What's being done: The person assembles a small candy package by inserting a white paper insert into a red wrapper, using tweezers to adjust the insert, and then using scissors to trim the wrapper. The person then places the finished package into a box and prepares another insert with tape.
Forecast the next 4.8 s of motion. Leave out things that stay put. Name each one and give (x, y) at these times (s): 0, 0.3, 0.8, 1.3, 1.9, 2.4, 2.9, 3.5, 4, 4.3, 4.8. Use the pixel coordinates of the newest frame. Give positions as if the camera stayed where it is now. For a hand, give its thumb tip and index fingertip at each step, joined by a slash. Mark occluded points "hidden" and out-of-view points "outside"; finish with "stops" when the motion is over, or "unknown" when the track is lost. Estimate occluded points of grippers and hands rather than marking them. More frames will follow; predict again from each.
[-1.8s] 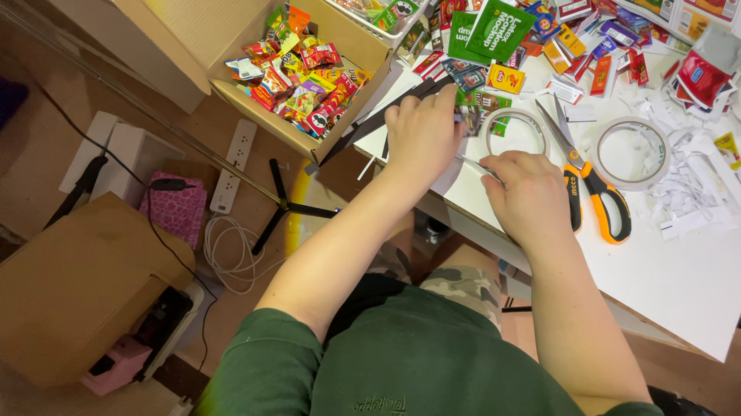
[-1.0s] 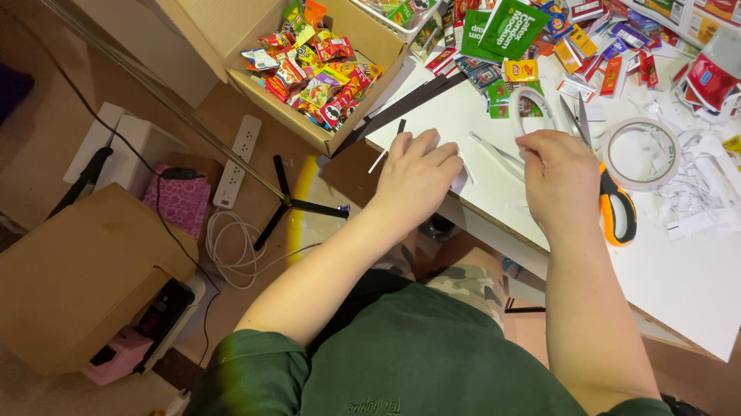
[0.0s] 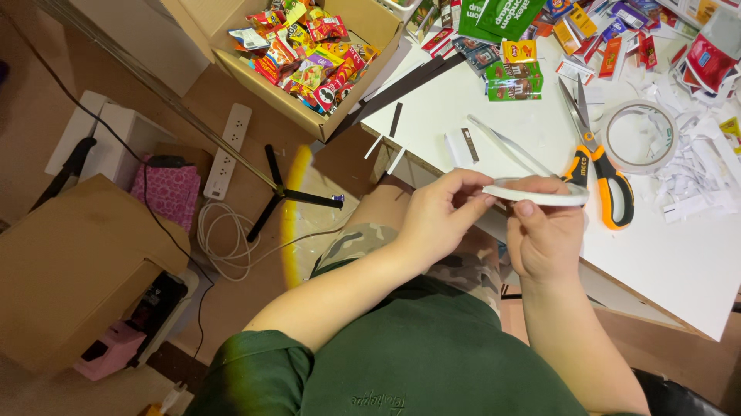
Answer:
thin white double-sided tape roll: (535, 194) (539, 186) (575, 158) (559, 155) (590, 146) (538, 136) (545, 136) (535, 144) (564, 153) (566, 168) (555, 174)
small brown paper wrapper with white back: (463, 146) (463, 146) (463, 146) (469, 148) (471, 150) (464, 156) (464, 157) (468, 154) (481, 153) (467, 178) (469, 183)
left hand: (491, 198)/(489, 180) (479, 203)/(481, 199) (451, 181)/(447, 156) (459, 164)/(458, 164) (442, 184)/(464, 159) (432, 202)/(465, 174) (429, 201)/(459, 177) (458, 176)/(443, 155) (468, 175)/(466, 161) (465, 195)/(467, 181) (464, 210)/(466, 189)
right hand: (510, 201)/(519, 186) (488, 196)/(501, 189) (517, 167)/(534, 159) (499, 167)/(515, 157) (529, 151)/(549, 143) (482, 158)/(498, 146) (486, 164)/(501, 154) (482, 167)/(493, 157) (496, 173)/(514, 165) (496, 187)/(517, 180) (490, 199)/(505, 187)

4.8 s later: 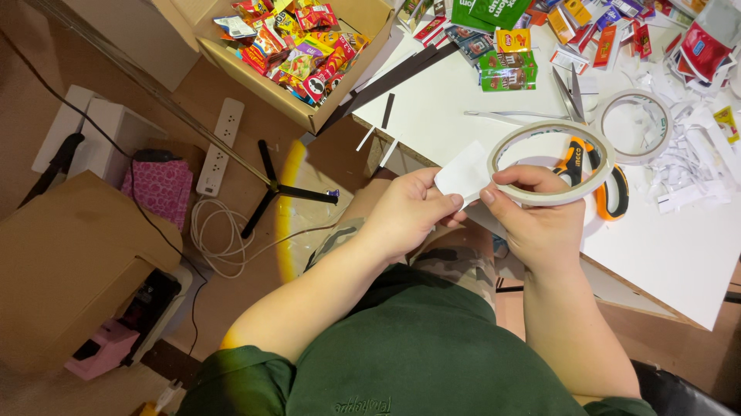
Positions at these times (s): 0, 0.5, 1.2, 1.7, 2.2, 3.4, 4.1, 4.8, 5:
thin white double-sided tape roll: (550, 163) (548, 167) (565, 168) (573, 174) (565, 189) (545, 190) (554, 199) (576, 197) (570, 199)
small brown paper wrapper with white back: (463, 173) (461, 175) (469, 180) (470, 178) (466, 180) (455, 185) (463, 189) (476, 187) (469, 196)
left hand: (458, 201)/(460, 180) (462, 202)/(460, 177) (464, 208)/(466, 184) (463, 205)/(463, 181) (473, 201)/(460, 189) (464, 202)/(458, 195) (465, 210)/(456, 204) (441, 184)/(447, 173) (451, 186)/(448, 158)
right hand: (484, 189)/(499, 177) (482, 193)/(496, 181) (489, 187)/(517, 171) (488, 181)/(521, 172) (480, 187)/(516, 178) (466, 206)/(493, 196) (471, 204)/(516, 182) (505, 189)/(537, 182) (499, 193)/(528, 187)

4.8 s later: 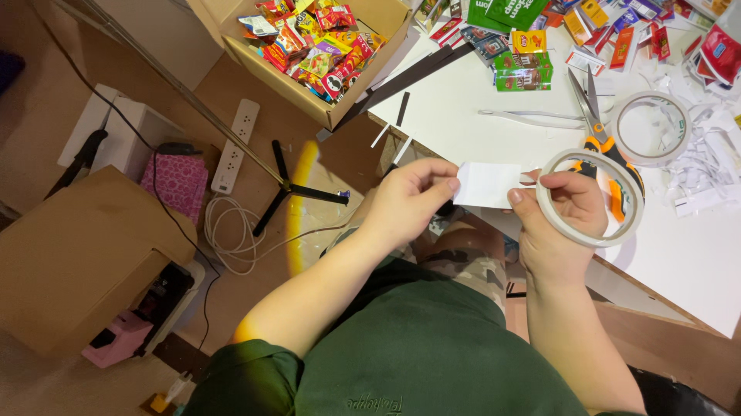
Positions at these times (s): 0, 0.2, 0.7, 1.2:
thin white double-sided tape roll: (589, 198) (582, 199) (561, 205) (555, 209)
left hand: (453, 183)/(459, 172) (463, 184)/(460, 157) (479, 196)/(487, 189) (483, 206)/(483, 205)
right hand: (517, 189)/(549, 182) (511, 193)/(540, 187) (492, 201)/(520, 195) (484, 202)/(511, 195)

